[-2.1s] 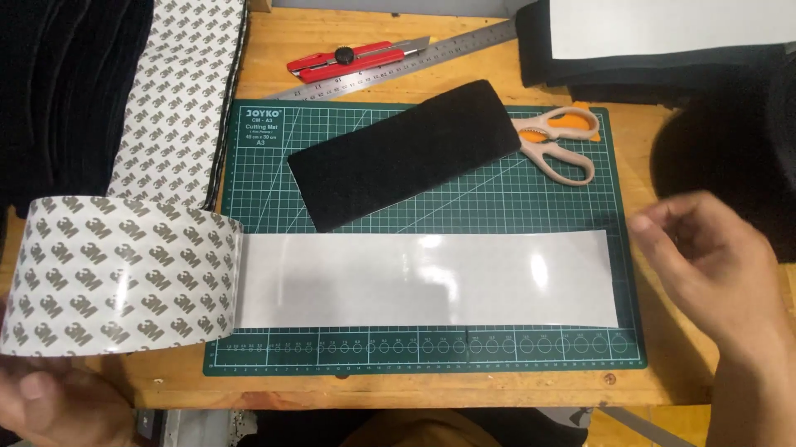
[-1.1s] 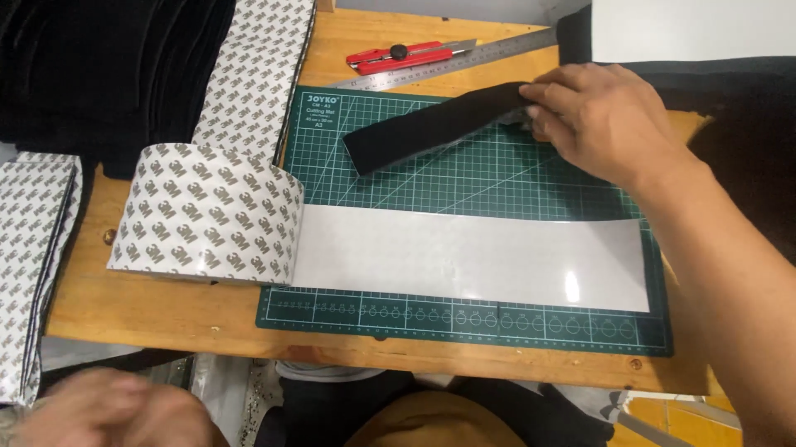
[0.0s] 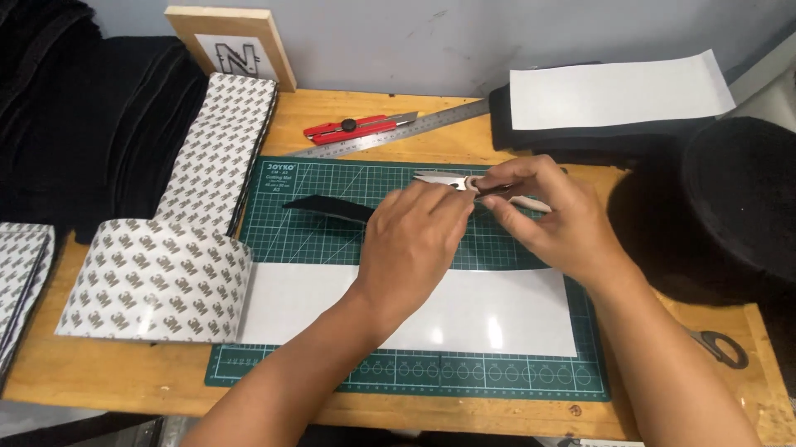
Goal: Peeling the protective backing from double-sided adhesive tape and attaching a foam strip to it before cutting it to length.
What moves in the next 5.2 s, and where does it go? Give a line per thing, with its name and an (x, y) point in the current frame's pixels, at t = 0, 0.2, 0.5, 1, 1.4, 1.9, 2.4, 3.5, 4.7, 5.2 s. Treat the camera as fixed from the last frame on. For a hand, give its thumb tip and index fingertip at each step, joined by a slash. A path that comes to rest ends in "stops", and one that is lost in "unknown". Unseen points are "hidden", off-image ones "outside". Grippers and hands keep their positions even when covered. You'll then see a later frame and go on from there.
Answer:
black foam strip with 3M backing: (363, 214) (356, 217) (360, 220) (359, 225) (359, 223) (359, 224) (359, 224) (358, 226) (361, 230) (362, 231)
left hand: (462, 212)/(467, 202) (457, 210)/(458, 207) (451, 213)/(453, 209) (463, 218)/(463, 203) (461, 212)/(464, 200) (461, 209)/(466, 201) (461, 211)/(466, 201) (461, 211)/(467, 201) (459, 208)/(468, 209) (456, 204)/(467, 209)
right hand: (487, 205)/(495, 175) (484, 203)/(494, 179) (481, 208)/(479, 181) (478, 210)/(472, 187) (478, 207)/(470, 184) (477, 206)/(469, 184) (477, 208)/(470, 184) (476, 209)/(470, 184) (473, 210)/(470, 190) (472, 211)/(471, 194)

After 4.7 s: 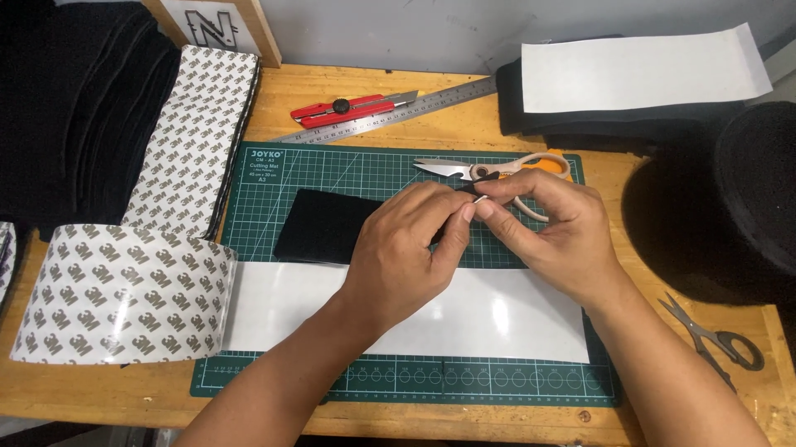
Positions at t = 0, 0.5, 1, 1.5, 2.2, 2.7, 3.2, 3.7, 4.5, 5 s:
black foam strip with 3M backing: (357, 226) (359, 226) (360, 227) (360, 227) (358, 226) (357, 223) (356, 214) (348, 204) stops
left hand: (470, 208)/(479, 207) (466, 203)/(478, 207) (468, 202)/(480, 207) (465, 201)/(479, 212) (466, 202)/(479, 211) (474, 211)/(478, 215) (473, 202)/(469, 205) (468, 200)/(463, 208) stops
right hand: (483, 207)/(480, 185) (483, 208)/(482, 189) (482, 209)/(483, 189) (482, 212)/(483, 192) (485, 206)/(482, 192) (484, 199)/(480, 189) (494, 195)/(489, 198) (505, 184)/(487, 192) (484, 199)/(488, 193) (482, 198)/(485, 192)

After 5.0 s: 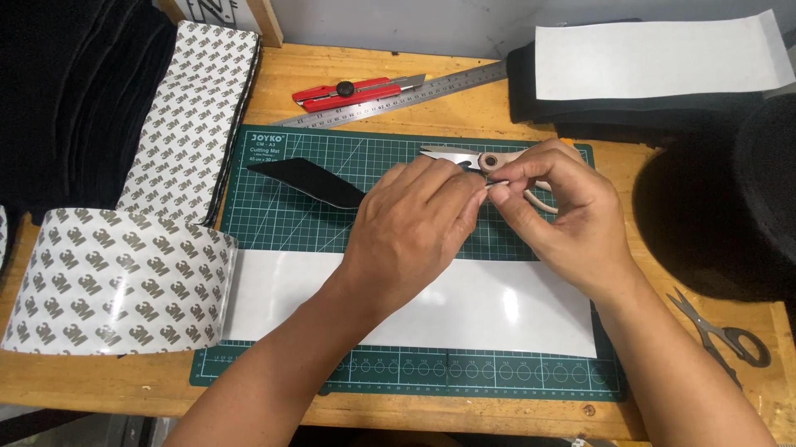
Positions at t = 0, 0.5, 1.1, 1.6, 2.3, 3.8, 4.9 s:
black foam strip with 3M backing: (351, 195) (343, 183) (436, 163) (436, 156) (431, 165) (423, 160) (420, 159)
left hand: (479, 187)/(473, 193) (460, 175)/(464, 164) (437, 181)/(441, 148) (460, 186)/(448, 190) (472, 200)/(481, 199) (484, 207)/(496, 184) (481, 206)/(493, 186)
right hand: (494, 188)/(498, 181) (501, 182)/(511, 167) (519, 168)/(530, 154) (519, 170)/(524, 152) (502, 192)/(505, 173) (507, 185)/(506, 184) (503, 188)/(504, 182)

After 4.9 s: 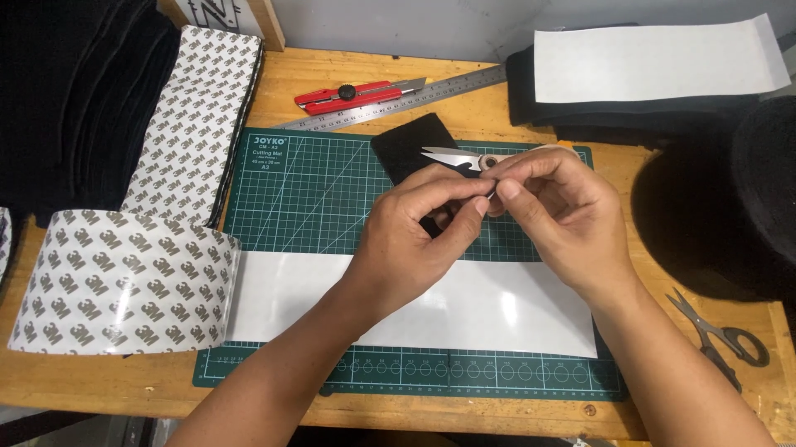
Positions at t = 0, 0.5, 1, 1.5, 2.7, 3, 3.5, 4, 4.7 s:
left hand: (483, 207)/(495, 188) (483, 207)/(496, 189) (483, 206)/(494, 191) (479, 202)/(490, 188) (481, 205)/(486, 203) stops
right hand: (505, 190)/(506, 184) (505, 190)/(504, 184) (500, 192)/(503, 186) (493, 199)/(499, 186) (493, 199)/(495, 195) stops

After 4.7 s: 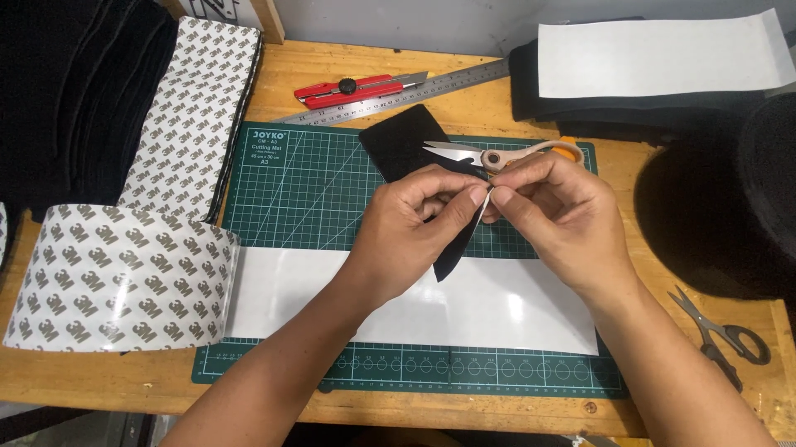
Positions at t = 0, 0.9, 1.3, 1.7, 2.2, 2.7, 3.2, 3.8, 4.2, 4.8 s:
black foam strip with 3M backing: (427, 161) (429, 162) (428, 163) (427, 163) (427, 164) (429, 161) (436, 199) (484, 139) (449, 96) (390, 89)
beige-handled scissors: (500, 158) (500, 158) (500, 158) (500, 158) (500, 158) (500, 158) (500, 158) (513, 163) (519, 165) (556, 153)
left hand: (481, 196)/(490, 193) (480, 197)/(481, 202) (481, 199)/(484, 203) (481, 197)/(484, 204) (485, 206)/(487, 205) (483, 200)/(476, 207) (462, 186)/(464, 195) (442, 173)/(445, 152) (408, 144)/(411, 129) (365, 113)/(358, 100)
right hand: (494, 197)/(497, 190) (492, 198)/(495, 193) (494, 198)/(495, 193) (496, 198)/(493, 192) (491, 198)/(499, 196) (484, 202)/(482, 196) (483, 204)/(476, 187) (512, 168)/(505, 158) (529, 188)/(524, 161) (508, 194)/(500, 180)

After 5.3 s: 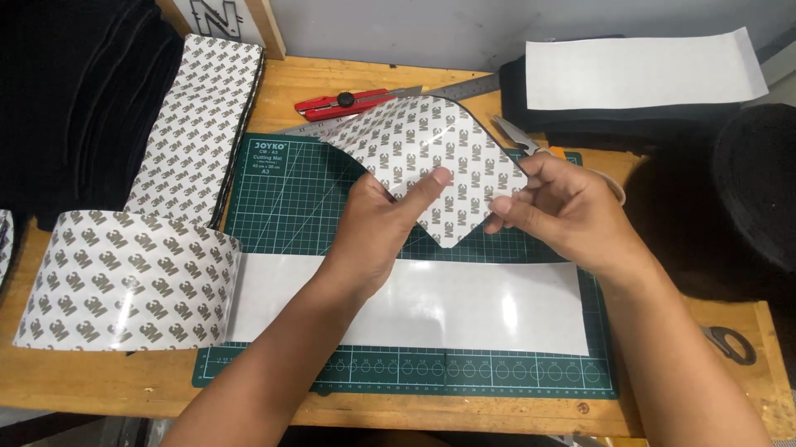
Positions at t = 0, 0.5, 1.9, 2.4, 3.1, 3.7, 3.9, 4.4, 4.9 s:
black foam strip with 3M backing: (423, 143) (421, 151) (432, 130) (433, 130) (434, 131) (433, 127) (430, 128) (414, 134) (424, 127)
left hand: (445, 173)/(444, 169) (440, 169)/(437, 155) (472, 197)/(459, 199) (474, 198)/(460, 202) (478, 209)/(465, 206) (458, 194)/(459, 198) (455, 188)/(457, 194) (468, 197)/(455, 202) (470, 203)/(456, 199)
right hand: (499, 210)/(494, 189) (484, 216)/(485, 173) (502, 205)/(489, 199) (499, 207)/(488, 201) (498, 202)/(492, 211) (485, 214)/(476, 189) (484, 218)/(469, 193) (482, 215)/(474, 206) (481, 215)/(476, 209)

